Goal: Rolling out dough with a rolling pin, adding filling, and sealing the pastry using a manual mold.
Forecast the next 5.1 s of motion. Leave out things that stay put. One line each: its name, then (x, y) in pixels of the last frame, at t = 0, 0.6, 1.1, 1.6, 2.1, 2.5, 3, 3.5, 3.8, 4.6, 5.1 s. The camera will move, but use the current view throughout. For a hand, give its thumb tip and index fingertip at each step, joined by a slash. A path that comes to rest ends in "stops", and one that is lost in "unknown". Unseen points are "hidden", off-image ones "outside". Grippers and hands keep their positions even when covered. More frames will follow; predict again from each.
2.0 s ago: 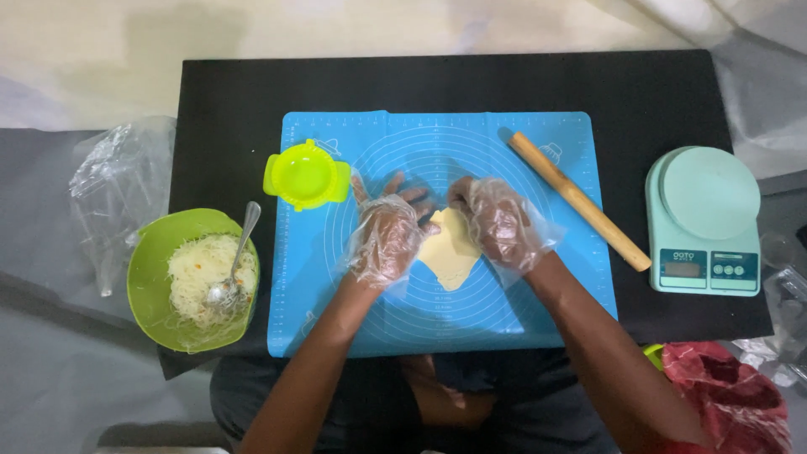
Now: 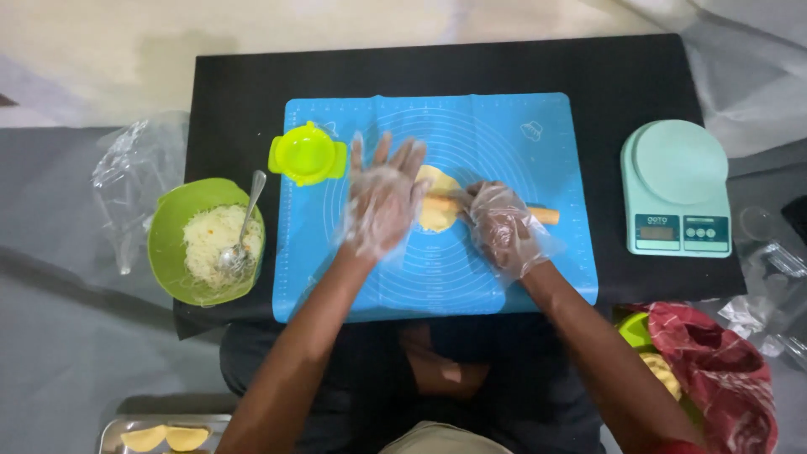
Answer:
wooden rolling pin: (463, 206) (459, 224) (454, 246) (464, 211) (458, 207) (464, 223) (458, 203) (449, 204) (459, 210) (459, 213) (467, 214)
flattened piece of dough: (434, 198) (434, 198) (434, 198) (434, 198) (434, 198) (434, 198) (434, 198) (434, 198) (434, 198) (438, 218) (437, 221)
left hand: (433, 185)/(422, 149) (408, 204)/(406, 171) (403, 231)/(403, 194) (410, 200)/(398, 167) (416, 210)/(398, 179) (430, 241)/(412, 202) (425, 235)/(405, 199) (426, 231)/(405, 195) (446, 255)/(425, 211) (411, 161)/(412, 173) (441, 179)/(438, 186)
right hand: (476, 192)/(489, 164) (464, 228)/(470, 201) (456, 256)/(458, 230) (486, 212)/(485, 184) (475, 204)/(469, 176) (484, 216)/(475, 189) (490, 192)/(476, 166) (474, 192)/(459, 168) (485, 204)/(468, 181) (472, 213)/(464, 194) (484, 207)/(476, 197)

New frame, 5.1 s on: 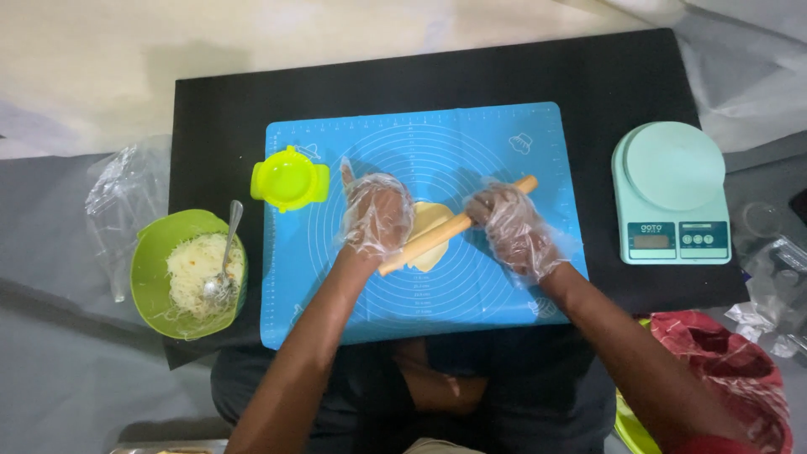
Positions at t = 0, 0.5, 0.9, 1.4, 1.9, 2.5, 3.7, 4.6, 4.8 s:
wooden rolling pin: (458, 224) (485, 198) (507, 170) (508, 173) (501, 188) (455, 251) (470, 235) (487, 179) (495, 190)
left hand: (429, 190)/(427, 198) (416, 187)/(412, 196) (418, 194)/(423, 190) (404, 219)/(409, 205) (388, 213)/(386, 219) (405, 214)/(407, 172) (433, 172)/(428, 140) (463, 118)/(448, 81) (461, 129)/(450, 92)
right hand: (474, 217)/(466, 208) (498, 197)/(508, 195) (484, 188)/(490, 186) (431, 198)/(439, 198) (459, 211)/(464, 210) (444, 270)/(450, 264) (467, 244)/(474, 234) (474, 176)/(481, 163) (479, 187)/(486, 172)

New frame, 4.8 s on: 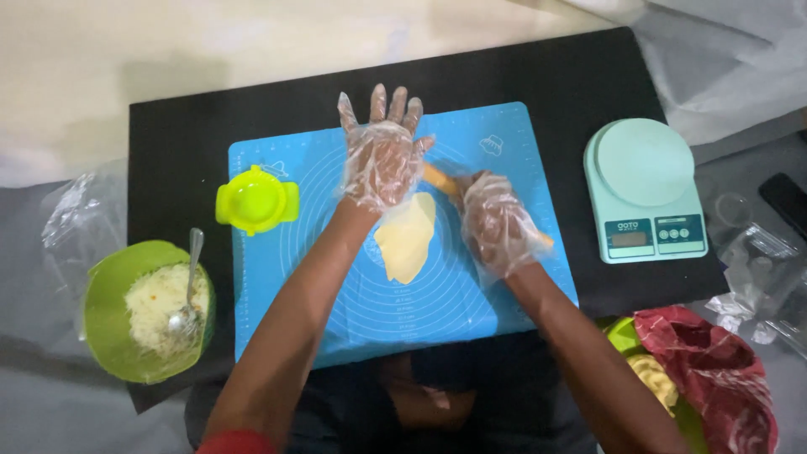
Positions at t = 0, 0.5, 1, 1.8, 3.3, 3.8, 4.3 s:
wooden rolling pin: (469, 198) (424, 261) (390, 306) (432, 418) (420, 257) (396, 273) (360, 285)
left hand: (429, 139)/(415, 101) (379, 212)/(383, 176) (328, 286)/(311, 243) outside/(420, 444) (418, 199)/(418, 166) (387, 214)/(394, 177) (344, 226)/(354, 186)
right hand: (452, 196)/(459, 180) (396, 258)/(404, 235) (371, 322)/(378, 290) (404, 417)/(414, 434) (424, 262)/(434, 268) (413, 292)/(422, 293) (375, 311)/(382, 307)

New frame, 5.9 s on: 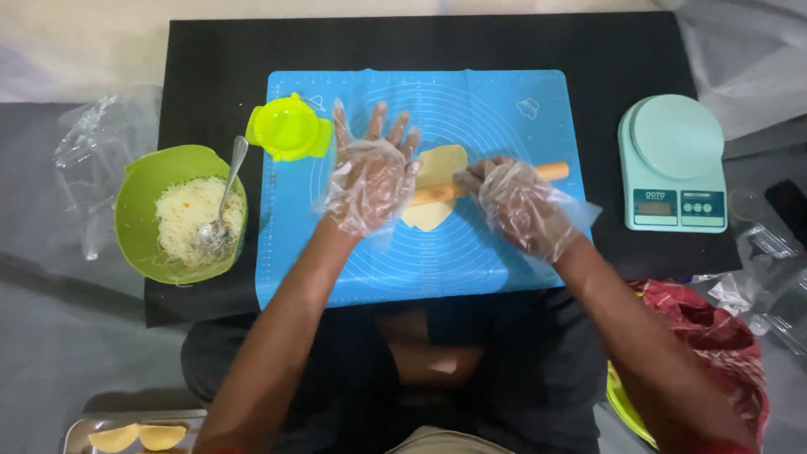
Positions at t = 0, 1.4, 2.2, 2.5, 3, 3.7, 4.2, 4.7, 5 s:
wooden rolling pin: (469, 188) (472, 202) (461, 199) (470, 218) (433, 163) (467, 194) (484, 230) (478, 244) (446, 266)
left hand: (418, 168)/(418, 136) (436, 219)/(410, 176) (443, 227)/(421, 184) (434, 261)/(435, 209) (413, 184)/(391, 150) (427, 237)/(417, 199) (439, 296)/(442, 245) (461, 287)/(449, 262) (427, 303)/(426, 296)
right hand: (506, 168)/(531, 169) (504, 174)/(523, 177) (494, 170)/(509, 175) (512, 177)/(526, 182) (476, 118)/(487, 126) (505, 157)/(511, 165) (525, 181)/(528, 188) (489, 302)/(494, 284) (457, 337)/(458, 294)

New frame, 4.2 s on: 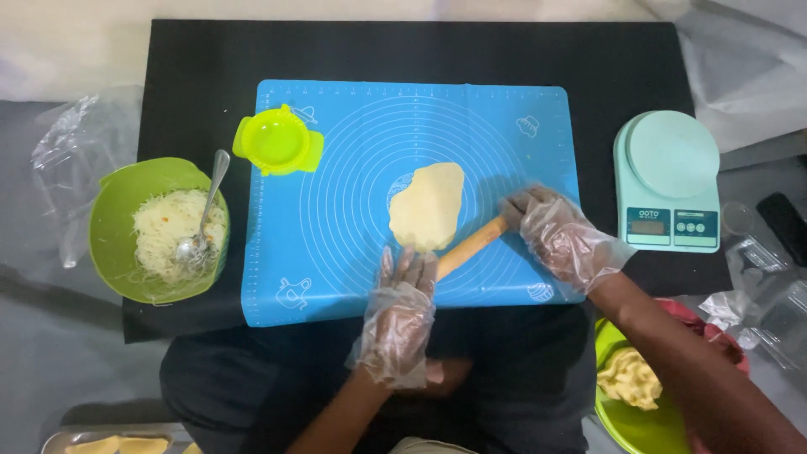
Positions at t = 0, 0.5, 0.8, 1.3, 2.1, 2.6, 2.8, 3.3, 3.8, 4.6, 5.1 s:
wooden rolling pin: (474, 242) (468, 257) (434, 281) (378, 236) (355, 210) (372, 237) (375, 237) (354, 208) (390, 235) (351, 198) (388, 251)
left hand: (428, 308)/(432, 256) (449, 305)/(438, 277) (414, 320)/(414, 311) (375, 257)/(369, 246) (347, 233)/(335, 224) (356, 243)/(353, 262) (352, 239)/(352, 274) (336, 237)/(322, 206) (365, 241)/(370, 276) (331, 218)/(329, 245) (365, 255)/(362, 267)
right hand: (517, 194)/(520, 201) (477, 318)/(483, 298) (444, 355)/(447, 311) (409, 207)/(404, 177) (329, 147)/(337, 91) (396, 163)/(410, 106) (375, 189)/(382, 139) (323, 142)/(344, 73) (417, 177)/(425, 128) (348, 94)/(350, 44) (390, 206)/(393, 157)

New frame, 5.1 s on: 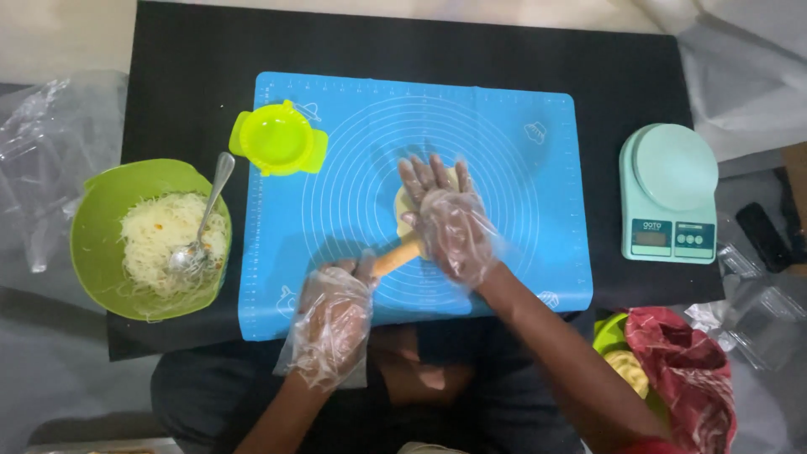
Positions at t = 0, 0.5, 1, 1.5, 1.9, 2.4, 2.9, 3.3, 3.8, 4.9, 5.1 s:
wooden rolling pin: (396, 257) (374, 223) (381, 197) (405, 187) (411, 215) (404, 240) (408, 268) (415, 200) (421, 226) (403, 278) (392, 288)
left hand: (374, 261)/(369, 273) (359, 254)/(345, 233) (349, 212)/(339, 211) (401, 181)/(396, 160) (392, 210)/(387, 173) (366, 242)/(371, 200) (338, 272)/(360, 240) (392, 201)/(376, 200) (380, 235)/(373, 197) (383, 341)/(372, 308) (389, 341)/(371, 309)
right hand: (397, 210)/(401, 160) (346, 152)/(351, 83) (405, 111)/(432, 61) (426, 164)/(425, 108) (393, 221)/(425, 148) (372, 272)/(411, 198) (440, 296)/(453, 250) (460, 218)/(468, 177) (456, 258)/(458, 224) (424, 240)/(396, 224) (362, 244)/(350, 187)

